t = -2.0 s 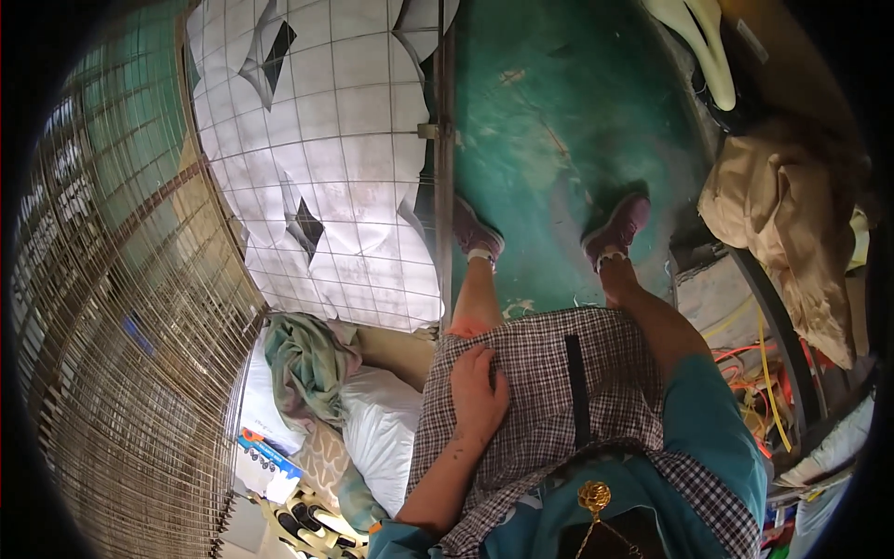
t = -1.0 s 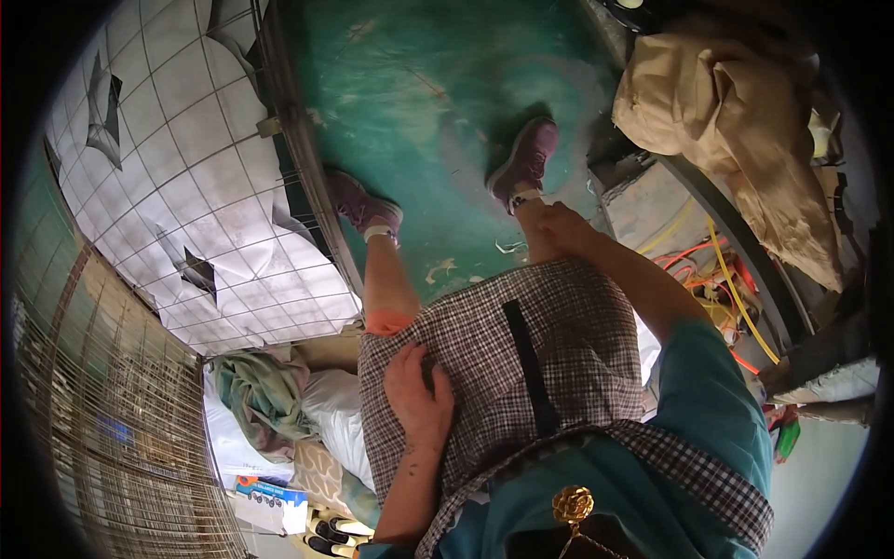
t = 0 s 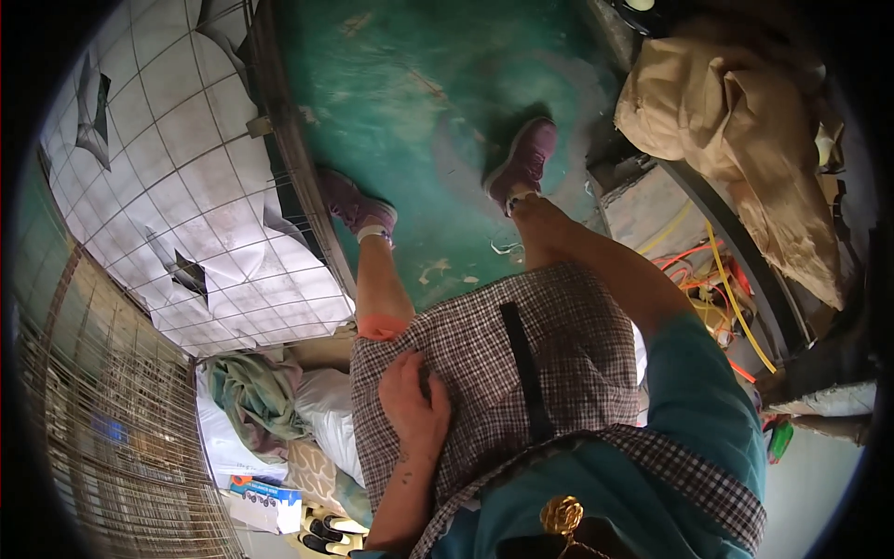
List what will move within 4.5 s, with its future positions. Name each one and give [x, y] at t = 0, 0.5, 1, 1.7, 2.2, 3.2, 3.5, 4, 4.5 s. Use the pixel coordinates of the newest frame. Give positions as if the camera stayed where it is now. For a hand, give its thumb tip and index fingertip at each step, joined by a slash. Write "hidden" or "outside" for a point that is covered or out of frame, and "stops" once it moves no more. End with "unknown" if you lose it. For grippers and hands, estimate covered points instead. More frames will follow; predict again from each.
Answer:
left hand: [432, 379]/[419, 357] [430, 380]/[418, 358] [433, 377]/[419, 357] [432, 376]/[419, 355] [432, 378]/[421, 358] [429, 375]/[419, 356] [427, 375]/[419, 356] [421, 368]/[412, 350] [322, 397]/[300, 371]
right hand: [522, 222]/[521, 219] [524, 223]/[524, 220] [545, 238]/[540, 234] [521, 232]/[519, 228] [528, 248]/[531, 236] [522, 245]/[523, 242] [526, 279]/[529, 276] [540, 294]/[538, 302] unknown

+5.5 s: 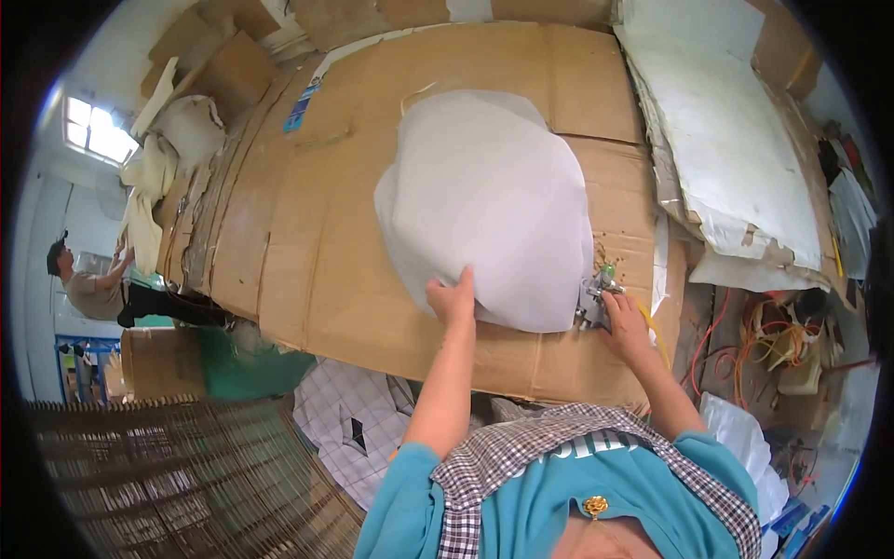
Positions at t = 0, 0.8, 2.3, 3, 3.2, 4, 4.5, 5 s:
metal spray gun: [601, 293] [707, 390] [691, 499] [664, 519] [678, 482] [710, 463] [697, 465] [700, 475]
white fabric sheet with brown underside: [489, 210] [483, 228] [479, 263] [478, 258] [477, 258] [480, 253] [465, 285] [312, 508]
left hand: [463, 273]/[438, 284] [436, 292]/[428, 296] [484, 320]/[483, 315] [489, 327]/[489, 322] [490, 327]/[490, 323] [485, 323]/[486, 314] [458, 318]/[443, 295] [218, 492]/[219, 452]
right hand: [607, 329]/[608, 291] [675, 412]/[696, 351] [664, 512]/[685, 464] [653, 524]/[672, 475] [662, 497]/[674, 447] [687, 480]/[709, 427] [680, 479]/[692, 430] [676, 489]/[692, 445]

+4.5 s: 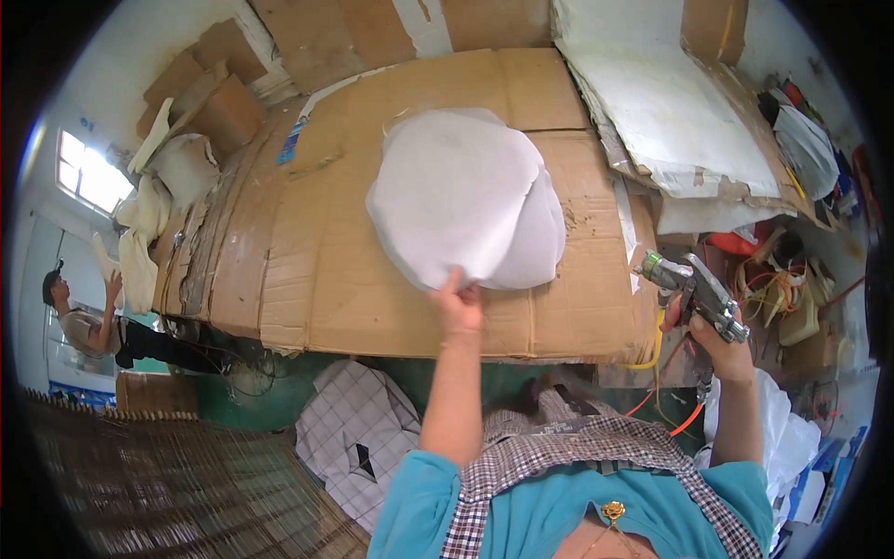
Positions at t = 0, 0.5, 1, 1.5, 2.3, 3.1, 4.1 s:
metal spray gun: [698, 291] [703, 291] [712, 313] [701, 300] [739, 333] [745, 297] [735, 257]
white fabric sheet with brown underside: [455, 198] [316, 407] [293, 425] [297, 404] [324, 408] [344, 447] [344, 418]
left hand: [453, 271]/[437, 258] [214, 428]/[222, 383] [204, 465]/[191, 441] [212, 454]/[202, 431] [243, 469]/[233, 444] [274, 506]/[262, 482] [281, 491]/[269, 466]
right hand: [692, 318]/[683, 282] [693, 329]/[688, 290] [706, 351]/[703, 300] [695, 337]/[687, 288] [733, 373]/[731, 321] [747, 328]/[740, 314] [735, 279]/[727, 268]

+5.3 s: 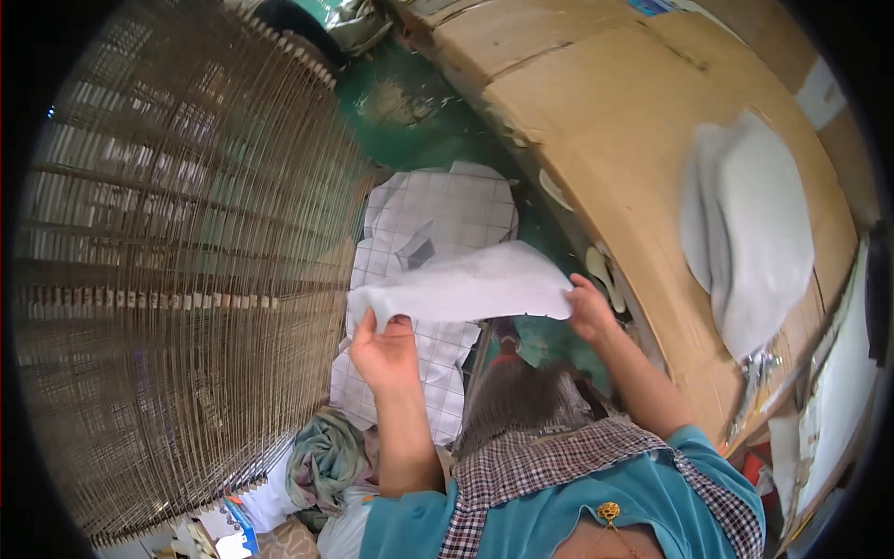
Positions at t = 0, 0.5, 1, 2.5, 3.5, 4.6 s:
metal spray gun: [754, 377] [754, 377] [754, 377] [754, 377] hidden [764, 361]
white fabric sheet with brown underside: [468, 285] [418, 238] [395, 199] stops
white fabric sheet: [761, 231] [761, 231] [761, 231] [691, 261] [456, 218] [473, 213]
left hand: [366, 310]/[371, 291] [344, 254]/[349, 247] [385, 290]/[390, 293] [627, 275]/[626, 258] [443, 287]/[445, 282] [553, 288]/[550, 279]
right hand: [567, 295]/[569, 275] [457, 179]/[466, 164] [476, 238]/[476, 229] [779, 237]/[794, 238] [463, 151]/[463, 148] [734, 369]/[752, 352]

